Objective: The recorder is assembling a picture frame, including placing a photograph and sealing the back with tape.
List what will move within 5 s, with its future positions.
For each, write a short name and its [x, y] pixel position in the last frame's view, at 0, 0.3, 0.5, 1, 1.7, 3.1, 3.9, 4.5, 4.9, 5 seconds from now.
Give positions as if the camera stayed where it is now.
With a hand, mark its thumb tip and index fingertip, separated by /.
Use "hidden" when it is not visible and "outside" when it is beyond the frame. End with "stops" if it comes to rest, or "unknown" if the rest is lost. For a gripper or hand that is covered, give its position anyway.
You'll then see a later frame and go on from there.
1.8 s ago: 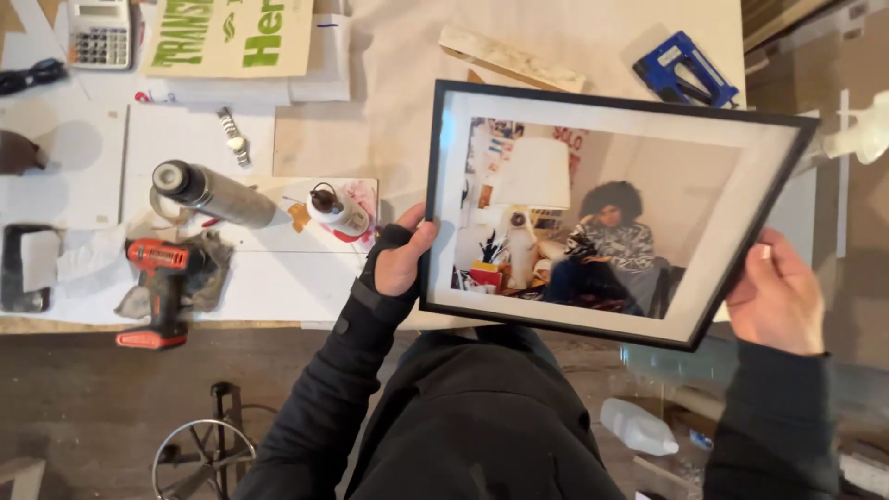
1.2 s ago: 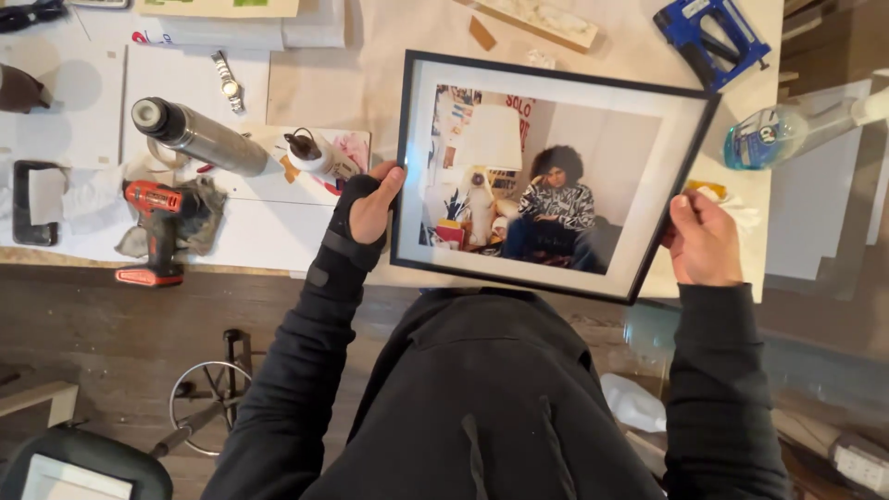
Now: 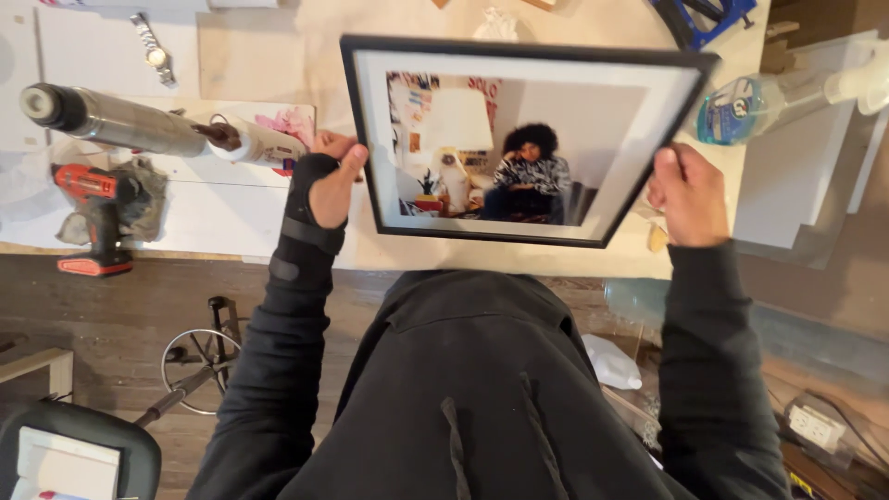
black picture frame with photo: [507, 146] [517, 239] [506, 222] [499, 201] [496, 202] [507, 187] [480, 172] stops
small crumpled tissue ball: [496, 25] [496, 25] [496, 25] [496, 25] [496, 25] hidden hidden outside hidden hidden
left hand: [359, 151]/[364, 150] [353, 230]/[370, 202] [370, 231]/[372, 199] [386, 233]/[384, 207] [386, 237]/[384, 211] [405, 232]/[387, 210] [444, 302]/[446, 259] [399, 468]/[409, 476] [249, 342]/[269, 338] [245, 316]/[262, 317]
right hand: [664, 153]/[651, 168] [674, 234]/[650, 238] [633, 240]/[639, 226] [591, 227]/[606, 211] [591, 217]/[600, 201] [585, 164]/[576, 143] [490, 256]/[452, 257] [440, 282]/[431, 292] [417, 304]/[412, 311] [425, 309]/[420, 315]

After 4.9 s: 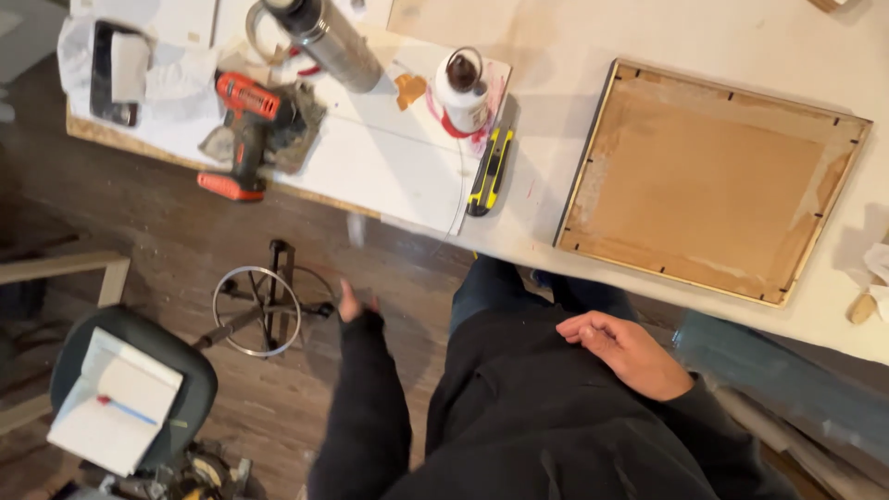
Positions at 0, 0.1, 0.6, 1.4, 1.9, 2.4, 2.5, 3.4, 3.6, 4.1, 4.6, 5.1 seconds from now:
black picture frame with photo: [710, 181] [710, 181] [710, 181] [710, 181] [710, 181] [710, 181] [710, 181] [698, 263] [691, 264] [698, 206] [695, 191] [656, 168]
worn whitish wood block: [831, 4] [831, 4] [831, 4] [831, 4] [688, 90] outside outside stops
white cleaning rag: [879, 278] [879, 278] [879, 278] [879, 278] [879, 278] [879, 278] [879, 278] [879, 278] [879, 278] [879, 278] [879, 278] [877, 315]
yellow-bristled paintbrush: [863, 308] [863, 308] [863, 308] [863, 308] [863, 308] [863, 308] [863, 308] [863, 308] [863, 308] [863, 308] [863, 308] outside
left hand: [344, 283]/[359, 284] [347, 256]/[357, 261] [457, 319]/[458, 322] [606, 158]/[622, 137] [685, 62]/[738, 28] outside outside [576, 257]/[564, 222] [577, 258]/[569, 224] [591, 201]/[581, 170] [600, 182]/[589, 151] [555, 201]/[546, 173]
right hand: [582, 333]/[564, 334] [589, 341]/[570, 340] [655, 341]/[641, 333] [725, 258]/[721, 244] [840, 204]/[887, 181] outside outside [782, 329]/[797, 317] [774, 337]/[791, 321] [801, 287]/[819, 259] [827, 284]/[850, 252] [817, 340]/[866, 340]

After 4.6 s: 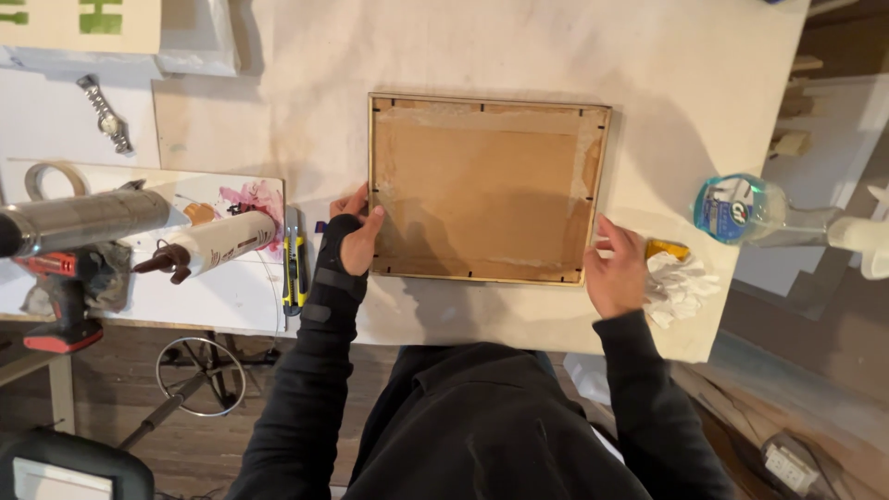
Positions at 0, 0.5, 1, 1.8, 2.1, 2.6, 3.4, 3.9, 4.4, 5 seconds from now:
black picture frame with photo: [483, 189] [452, 173] stops
white cleaning rag: [679, 287] [651, 262] [518, 100] outside outside outside outside outside outside hidden
yellow-bristled paintbrush: [665, 251] [673, 244] [478, 78] outside stops
left hand: [377, 212]/[363, 185] [346, 240]/[334, 215] [317, 233]/[305, 206] [318, 228]/[306, 201] [317, 229]/[304, 202] [323, 232]/[308, 209] [394, 39]/[378, 4] outside unknown
right hand: [595, 250]/[604, 217] [629, 293]/[669, 281] [541, 139]/[544, 109] outside outside [505, 188]/[504, 189] [558, 201]/[571, 187] [554, 179]/[589, 163] [552, 188]/[589, 171] [563, 180]/[593, 152]

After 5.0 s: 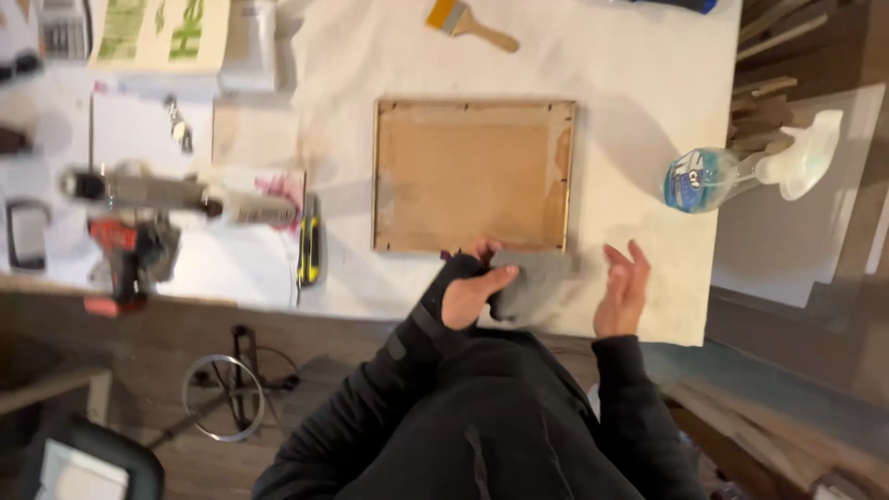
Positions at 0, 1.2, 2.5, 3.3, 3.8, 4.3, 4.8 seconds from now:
grey cloth: [531, 283] [400, 370] [393, 382] [413, 358] [398, 402] [383, 372] [391, 377]
left hand: [514, 271]/[510, 266] [402, 397]/[404, 346] [375, 396]/[366, 384] [293, 344]/[306, 324] [279, 379]/[278, 375] [358, 365]/[368, 342] [345, 338]/[369, 335]
right hand: [602, 273]/[635, 248] [403, 376]/[428, 344] [439, 386]/[436, 386] [540, 382]/[545, 344] [520, 393]/[525, 384] [388, 420]/[396, 395] [441, 349]/[429, 349]

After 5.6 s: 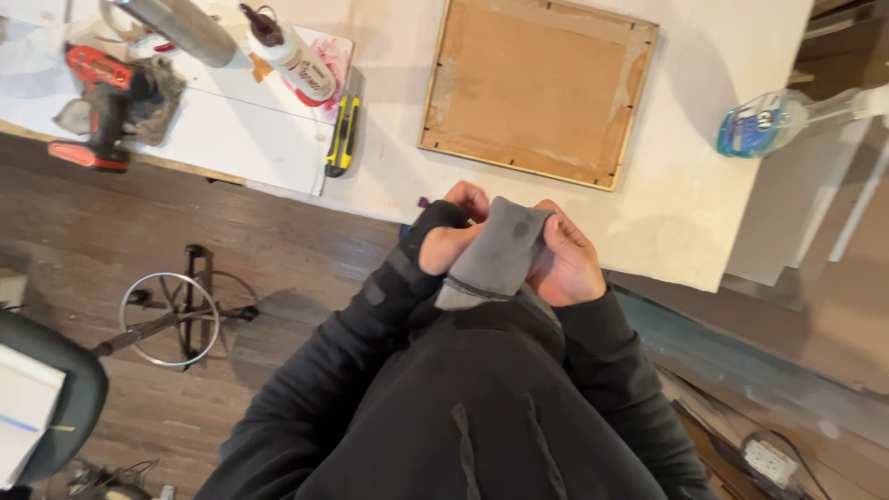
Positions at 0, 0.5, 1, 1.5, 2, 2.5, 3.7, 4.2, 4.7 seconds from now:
grey cloth: [496, 253] [495, 232] [508, 253] [521, 249] [468, 220] [371, 42] [386, 127] stops
left hand: [492, 226]/[490, 207] [481, 223]/[502, 201] [498, 267]/[500, 240] [489, 258]/[498, 236] [431, 230]/[435, 214] [374, 267]/[377, 257] [465, 326]/[503, 304] [452, 328]/[477, 286] [443, 306]/[459, 260]
right hand: [556, 215]/[532, 221] [515, 226]/[528, 199] [502, 230]/[526, 216] [517, 214]/[537, 212] [464, 188]/[467, 170] outside [560, 478]/outside outside outside

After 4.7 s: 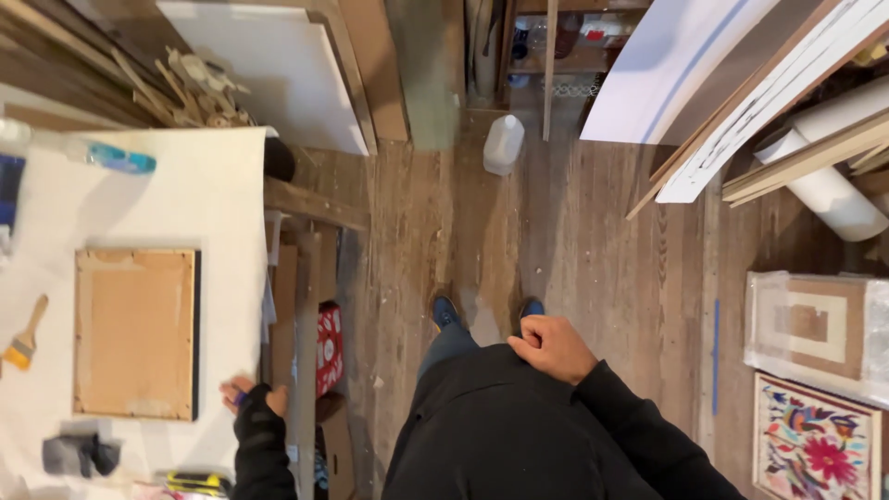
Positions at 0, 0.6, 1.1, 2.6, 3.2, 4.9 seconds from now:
white rectangular board: outside outside outside outside outside [101, 351]
left hand: [284, 380]/[227, 369] [312, 389]/[263, 377] [418, 467]/[416, 468] outside outside outside
right hand: [510, 338]/[540, 344] [467, 334]/[497, 335] [342, 406]/[360, 385] [83, 499]/[86, 491] outside [108, 267]/[115, 263]

